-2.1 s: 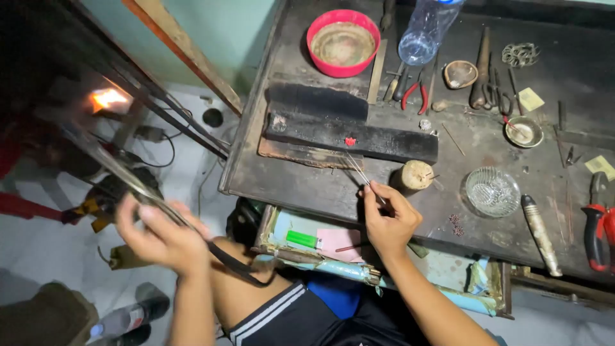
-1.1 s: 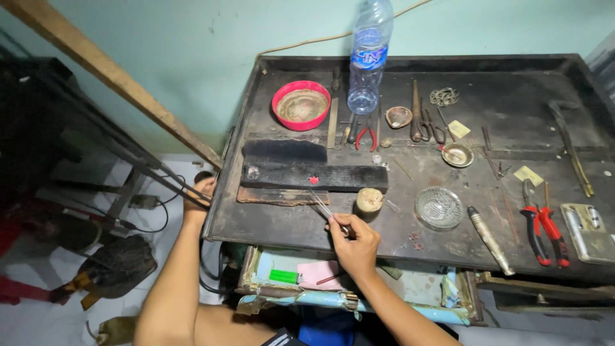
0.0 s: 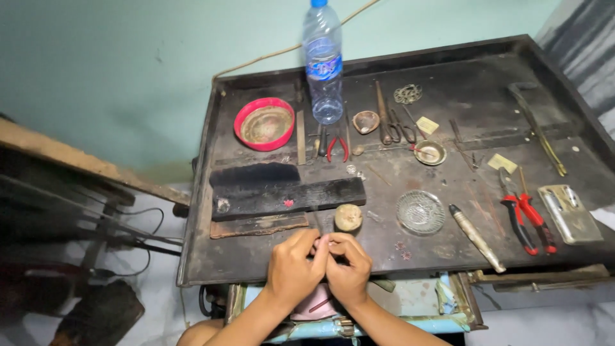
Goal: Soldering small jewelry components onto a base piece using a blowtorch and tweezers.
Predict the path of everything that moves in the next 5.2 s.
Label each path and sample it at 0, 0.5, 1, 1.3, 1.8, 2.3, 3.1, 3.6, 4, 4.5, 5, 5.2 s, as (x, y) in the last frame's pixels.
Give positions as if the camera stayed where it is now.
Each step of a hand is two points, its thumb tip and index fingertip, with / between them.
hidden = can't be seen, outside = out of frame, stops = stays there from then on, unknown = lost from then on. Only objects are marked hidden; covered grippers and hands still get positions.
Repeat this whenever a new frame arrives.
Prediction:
steel tweezers: (318, 231) (252, 205) (233, 199) (244, 200) (254, 201) stops
left hand: (325, 238)/(318, 247) (237, 208)/(246, 204) (216, 202)/(228, 199) (230, 202)/(240, 199) (242, 203)/(252, 201) (246, 200)/(254, 200) (238, 201)/(248, 200) (246, 205)/(253, 203) stops
right hand: (323, 242)/(328, 255) (312, 246)/(317, 245) (314, 248)/(319, 248) (312, 248)/(317, 248) stops

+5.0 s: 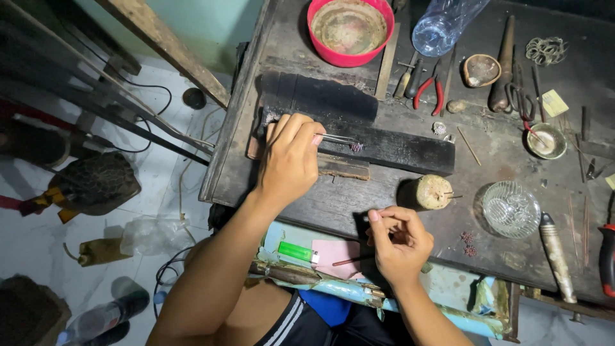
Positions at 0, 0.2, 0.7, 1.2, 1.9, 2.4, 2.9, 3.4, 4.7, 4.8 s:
steel tweezers: (327, 136) (327, 137) (327, 136) (327, 133) (329, 140) (328, 135) (329, 129) (329, 120) (325, 228) (325, 231)
ribbed glass dish: (510, 209) (510, 209) (510, 209) (510, 209) (510, 209) (510, 209) (510, 209) (510, 209) (464, 259) (431, 259)
left hand: (314, 138)/(321, 138) (312, 138)/(321, 138) (315, 130)/(320, 135) (314, 129)/(321, 131) (319, 139)/(323, 138) (315, 130)/(323, 133) (316, 123)/(324, 127) (311, 126)/(320, 124) (335, 228)/(328, 228) (336, 231)/(328, 230)
right hand: (374, 213)/(379, 216) (374, 212)/(380, 215) (369, 218)/(375, 220) (364, 218)/(368, 219) (363, 218)/(366, 220) (363, 218)/(366, 221) (362, 219)/(366, 222) (365, 218)/(366, 221) (433, 283)/(512, 231) (406, 284)/(470, 229)

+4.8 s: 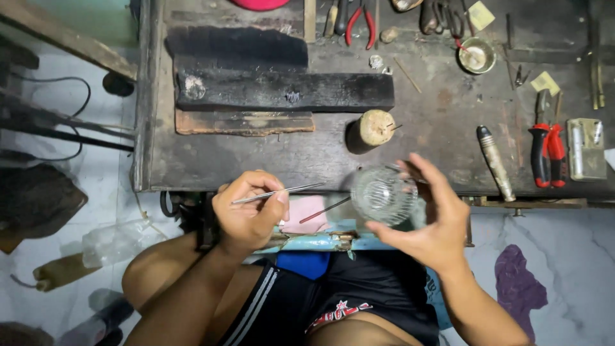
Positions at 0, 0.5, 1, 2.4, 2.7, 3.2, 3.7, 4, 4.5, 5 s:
steel tweezers: (276, 193) (277, 188) (291, 191) (281, 177) (243, 131) (250, 106) (256, 109) stops
ribbed glass dish: (383, 195) (326, 175) (329, 173) (336, 178) (399, 190) (451, 130) (452, 123) stops
left hand: (286, 191)/(278, 192) (288, 178)/(281, 185) (296, 182)/(292, 187) (289, 171)/(283, 177) (252, 126)/(246, 131) (256, 105)/(251, 105) (259, 107)/(258, 108) (259, 106)/(257, 109) (264, 106)/(261, 107) (266, 104)/(261, 107)
right hand: (366, 225)/(414, 157) (313, 198)/(349, 146) (313, 193)/(353, 149) (320, 199)/(357, 154) (381, 217)/(429, 169) (435, 141)/(492, 109) (349, 198)/(357, 165) (254, 197)/(268, 124) (251, 197)/(272, 117) (250, 198)/(273, 116)

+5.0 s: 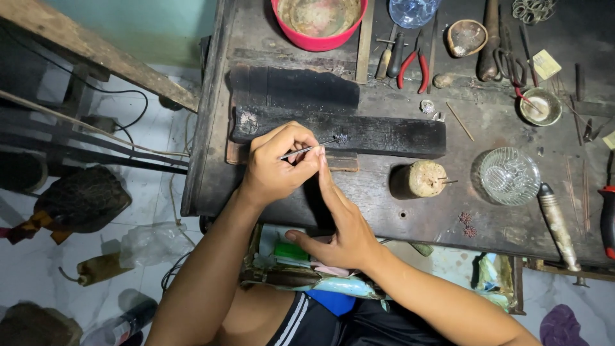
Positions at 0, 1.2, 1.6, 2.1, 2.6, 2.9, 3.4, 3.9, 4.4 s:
metal blowtorch with hose: hidden hidden hidden hidden hidden hidden (77, 254) (162, 329) (388, 243)
steel tweezers: (308, 148) (308, 149) (307, 150) (340, 208) (332, 210) stops
left hand: (317, 146)/(313, 149) (317, 147)/(314, 149) (316, 147)/(313, 150) (336, 208)/(336, 211) (94, 161)/(90, 155) (131, 132)/(134, 128) (154, 290)/(156, 286) outside/(285, 337) (299, 257)/(298, 246)
right hand: (290, 235)/(322, 157) (292, 235)/(323, 159) (291, 237)/(322, 160) (321, 262)/(330, 247) (389, 325)/(400, 337) outside outside/(268, 333) outside/(274, 332) (365, 299)/(350, 265)

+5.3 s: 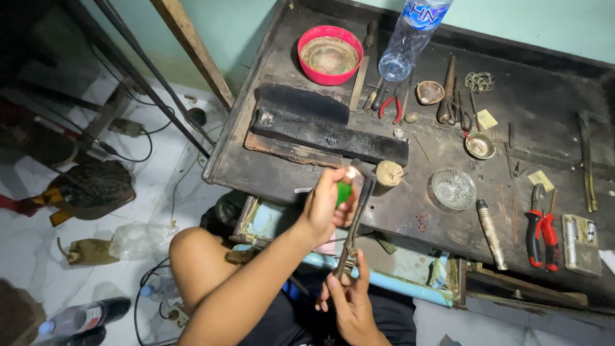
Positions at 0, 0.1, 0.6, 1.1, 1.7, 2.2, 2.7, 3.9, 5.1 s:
metal blowtorch with hose: (351, 235) (350, 227) (322, 207) (278, 194) (304, 188) stops
steel tweezers: (306, 189) (306, 189) (306, 189) (306, 189) (349, 204) (351, 164) (347, 160) stops
green lighter: (344, 189) (346, 188) (286, 236) (284, 214) stops
left hand: (343, 172)/(345, 202) (340, 170)/(349, 197) (299, 231)/(290, 224) (271, 225)/(270, 205) (293, 220)/(296, 211) (292, 222)/(291, 212) stops
right hand: (332, 283)/(359, 251) (329, 282)/(357, 249) (308, 261)/(327, 222) (303, 225)/(317, 186) (344, 221)/(353, 211) (353, 178)/(358, 177) (351, 172)/(353, 170) stops

